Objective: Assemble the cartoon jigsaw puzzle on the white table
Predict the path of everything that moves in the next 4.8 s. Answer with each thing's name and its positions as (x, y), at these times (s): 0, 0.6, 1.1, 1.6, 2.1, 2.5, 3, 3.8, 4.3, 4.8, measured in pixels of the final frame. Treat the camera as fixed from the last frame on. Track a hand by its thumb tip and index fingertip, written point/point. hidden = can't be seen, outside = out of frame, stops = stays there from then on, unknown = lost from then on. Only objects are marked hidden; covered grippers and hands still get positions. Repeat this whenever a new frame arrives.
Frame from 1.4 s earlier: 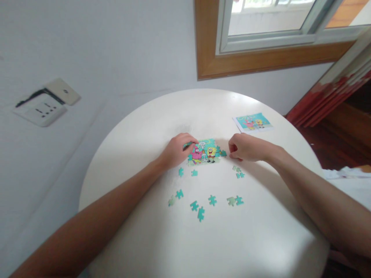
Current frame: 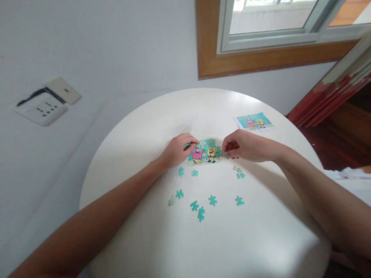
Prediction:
pale green jigsaw piece: (237, 169) (237, 169) (237, 169) (237, 169) (237, 169) (237, 169) hidden hidden hidden (220, 148)
right hand: (229, 155)/(226, 157) (230, 159)/(229, 159) (230, 159)/(229, 156) (231, 157)/(234, 159) (227, 157)/(235, 161) (230, 150)/(238, 155) (240, 165)/(239, 164) (239, 166)/(233, 167) (240, 165)/(235, 167) (223, 150)/(218, 151)

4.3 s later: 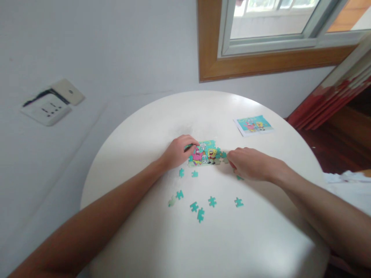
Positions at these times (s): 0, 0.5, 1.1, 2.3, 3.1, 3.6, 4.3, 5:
pale green jigsaw piece: hidden (220, 149) (221, 159) stops
pale green jigsaw piece: (172, 202) (172, 202) (172, 202) (172, 202) (172, 202) (169, 204) (174, 163) (186, 164)
left hand: (195, 146)/(199, 148) (195, 146)/(200, 148) (195, 146)/(200, 148) (187, 140)/(192, 140) (176, 196)/(167, 198) (163, 209)/(170, 210) (173, 163)/(175, 166) (189, 165)/(188, 165)
right hand: (240, 167)/(235, 169) (223, 151)/(218, 152) (225, 158)/(221, 162) (221, 136)/(225, 141) (219, 135)/(222, 144) (219, 136)/(221, 144) (223, 129)/(224, 138) (222, 131)/(224, 140)

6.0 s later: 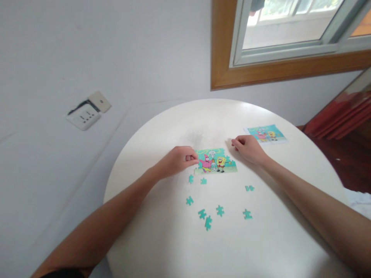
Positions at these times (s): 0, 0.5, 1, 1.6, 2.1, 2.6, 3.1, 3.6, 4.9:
teal jigsaw piece: (202, 214) (202, 214) (202, 214) (202, 214) (202, 214) (202, 214) (202, 212) (202, 183) hidden
left hand: (198, 161)/(198, 163) (197, 156)/(202, 154) (195, 150)/(198, 148) (197, 152)/(200, 152) (198, 153)/(199, 154) (197, 152)/(199, 154) (198, 153)/(200, 154) (196, 151)/(199, 151) (206, 165)/(205, 147)
right hand: (233, 140)/(234, 148) (229, 146)/(229, 151) (223, 190)/(225, 198) (221, 172)/(222, 179) (255, 175)/(252, 181) (248, 183)/(248, 182) (201, 217)/(205, 214) (203, 184)/(203, 186) (237, 141)/(236, 144)

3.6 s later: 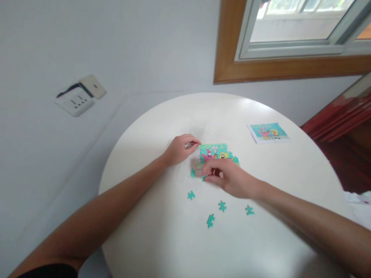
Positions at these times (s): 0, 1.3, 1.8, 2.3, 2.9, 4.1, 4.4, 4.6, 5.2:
teal jigsaw piece: (205, 178) hidden (199, 159) (199, 159) (199, 159) (199, 159) (199, 159) (199, 159) hidden
teal jigsaw piece: (252, 184) (252, 184) (252, 184) (252, 184) (252, 184) (252, 184) (249, 186) (246, 176) (237, 150)
left hand: (198, 145)/(201, 146) (207, 160)/(208, 142) (205, 168)/(212, 149) (206, 168)/(212, 150) (206, 159)/(211, 148) (201, 173)/(203, 173) (204, 152)/(208, 149) (202, 151)/(207, 144) (208, 163)/(214, 153)
right hand: (206, 179)/(205, 181) (241, 137)/(239, 140) (234, 147)/(232, 149) (220, 206)/(222, 212) (225, 163)/(220, 165) (245, 169)/(242, 171) (254, 184)/(249, 188) (253, 184)/(247, 188) (237, 147)/(238, 149)

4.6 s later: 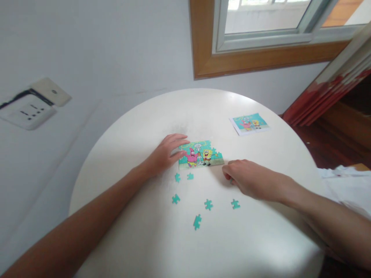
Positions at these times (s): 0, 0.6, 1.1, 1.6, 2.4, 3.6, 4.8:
teal jigsaw piece: (230, 171) (220, 146) (215, 146) (211, 145) stops
teal jigsaw piece: (190, 176) (190, 176) (190, 176) (190, 180) (192, 181) (221, 140) (216, 147)
left hand: (185, 152)/(190, 144) (193, 163)/(198, 152) (193, 163)/(198, 152) (191, 163)/(197, 153) (192, 163)/(198, 153) (192, 163)/(198, 152) (192, 171)/(198, 152)
right hand: (238, 178)/(233, 183) (220, 143)/(221, 144) (216, 143)/(216, 145) (191, 184)/(192, 183) (191, 184)/(190, 184) (221, 140)/(219, 139) (213, 147)/(212, 150)

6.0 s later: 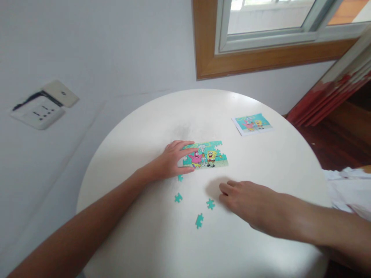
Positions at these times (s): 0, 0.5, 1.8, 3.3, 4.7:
teal jigsaw piece: (229, 194) (220, 182) (220, 162) (223, 153) (223, 153)
teal jigsaw piece: (199, 221) (199, 221) (199, 221) (199, 221) (223, 144)
right hand: (241, 203)/(231, 211) (223, 185)/(223, 194) (222, 165)/(218, 169) (225, 139)/(225, 142) (223, 143)/(223, 144)

